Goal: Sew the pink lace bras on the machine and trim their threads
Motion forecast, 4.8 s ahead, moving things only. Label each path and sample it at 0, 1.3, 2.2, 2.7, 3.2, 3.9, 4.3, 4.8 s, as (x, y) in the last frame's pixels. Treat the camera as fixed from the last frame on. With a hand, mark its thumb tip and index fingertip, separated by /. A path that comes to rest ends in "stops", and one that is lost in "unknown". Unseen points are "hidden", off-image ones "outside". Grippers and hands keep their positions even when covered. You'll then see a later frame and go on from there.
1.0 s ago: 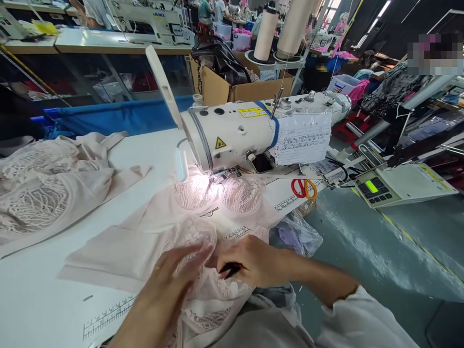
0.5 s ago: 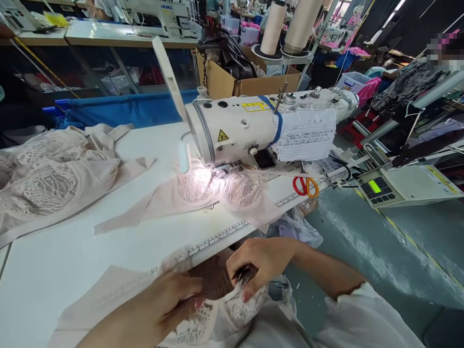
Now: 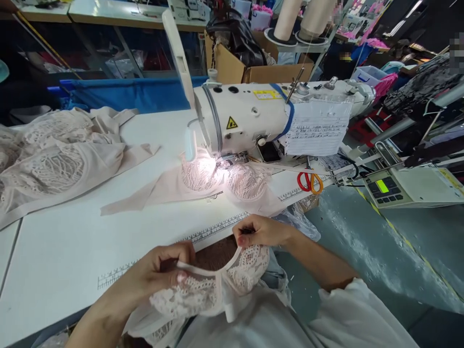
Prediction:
pink lace bra: (218, 288) (218, 287) (244, 285) (247, 255) (237, 256) (226, 258) (228, 257) (225, 256)
black thread snips: (246, 231) (251, 219) (277, 239) (269, 242) (264, 252) (286, 230) (277, 223) (278, 219)
left hand: (188, 267)/(175, 279) (181, 246)/(173, 262) (218, 232)/(209, 242) (251, 255)/(254, 247) (231, 249)/(230, 251) (205, 246)/(203, 249) (203, 250)/(202, 248) (200, 244)/(198, 247)
right hand: (235, 242)/(249, 241) (242, 227)/(253, 233) (278, 273)/(274, 264) (249, 257)/(258, 257) (249, 242)/(244, 246) (268, 232)/(273, 236) (262, 227)/(270, 230) (260, 220)/(270, 221)

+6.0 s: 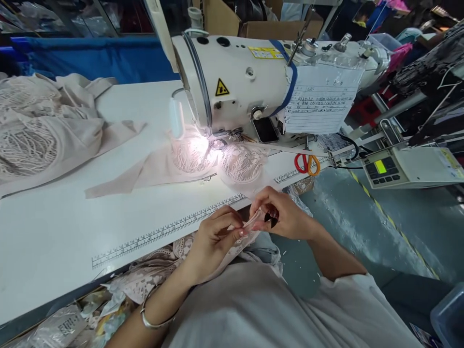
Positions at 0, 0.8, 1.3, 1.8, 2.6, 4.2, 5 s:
pink lace bra: (236, 246) (239, 242) (240, 242) (245, 240) (239, 243) (208, 254) (211, 246)
black thread snips: (270, 218) (278, 206) (272, 203) (270, 208) (254, 210) (231, 229) (243, 155)
left hand: (248, 228)/(243, 239) (247, 225)/(242, 236) (245, 226)/(243, 237) (255, 220)/(249, 220) (256, 221)/(252, 226) (175, 265)/(174, 277) (206, 172)/(213, 171)
right hand: (249, 228)/(254, 214) (257, 213)/(269, 213) (252, 208)/(253, 203) (250, 213)/(256, 216) (248, 216)/(249, 211) (230, 232)/(233, 233) (239, 155)/(233, 153)

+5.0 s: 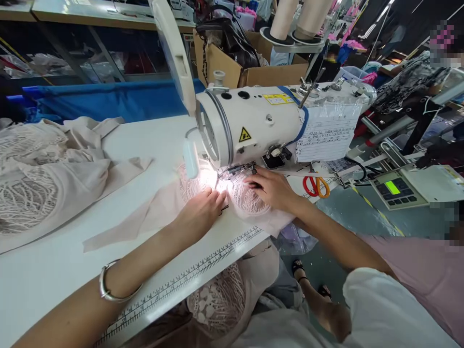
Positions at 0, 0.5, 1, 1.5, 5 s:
pink lace bra: (223, 193) (222, 193) (216, 190) (215, 187) (231, 202)
black thread snips: (254, 186) (243, 183) (243, 188) (241, 191) (242, 183)
left hand: (217, 206)/(224, 203) (213, 207)/(224, 202) (214, 200)/(222, 192) (209, 194)/(219, 189) unknown
right hand: (251, 186)/(244, 183) (245, 176)/(241, 177) (246, 183)/(228, 182) (247, 185)/(227, 184) (239, 186)/(238, 184)

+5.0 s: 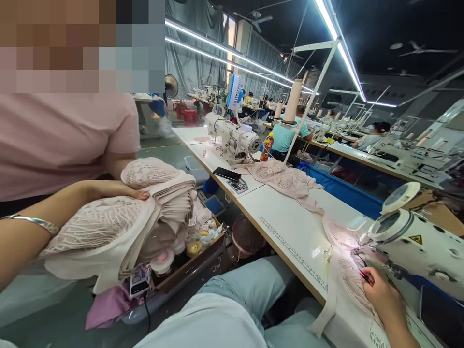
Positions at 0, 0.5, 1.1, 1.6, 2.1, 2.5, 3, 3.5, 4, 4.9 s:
pink lace bra: (348, 266) (347, 271) (346, 266) (343, 268) (343, 265) (342, 264) (339, 258) (341, 255) (341, 251) (340, 251)
black thread snips: (367, 277) (366, 278) (362, 276) (364, 280) (357, 280) (356, 280) (354, 278) (355, 278) (396, 296) (359, 282)
right hand: (362, 274)/(361, 274) (363, 277)/(361, 273) (365, 279)/(358, 272) (362, 280)/(356, 271) (366, 284)/(350, 263) (365, 286)/(349, 265) (363, 281)/(349, 263) (359, 276)/(348, 266) (396, 294)/(384, 286) (363, 271)/(350, 269)

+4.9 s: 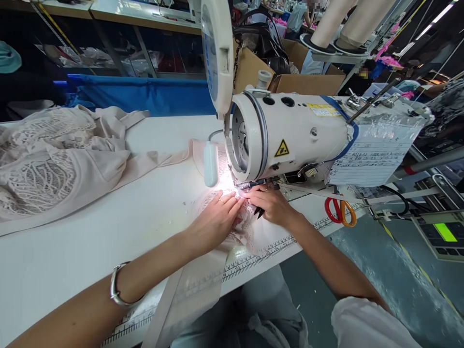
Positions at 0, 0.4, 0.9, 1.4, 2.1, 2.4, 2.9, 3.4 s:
pink lace bra: (228, 198) (227, 196) (224, 193) (219, 190) (217, 189) (214, 188) (208, 185) (202, 177)
left hand: (236, 215)/(243, 209) (237, 208)/(238, 208) (226, 202)/(233, 205) (225, 203)/(234, 200) (231, 208)/(236, 199) (233, 215)/(241, 211) (227, 209)/(242, 201) (221, 198)/(237, 194)
right hand: (255, 198)/(246, 206) (256, 198)/(241, 201) stops

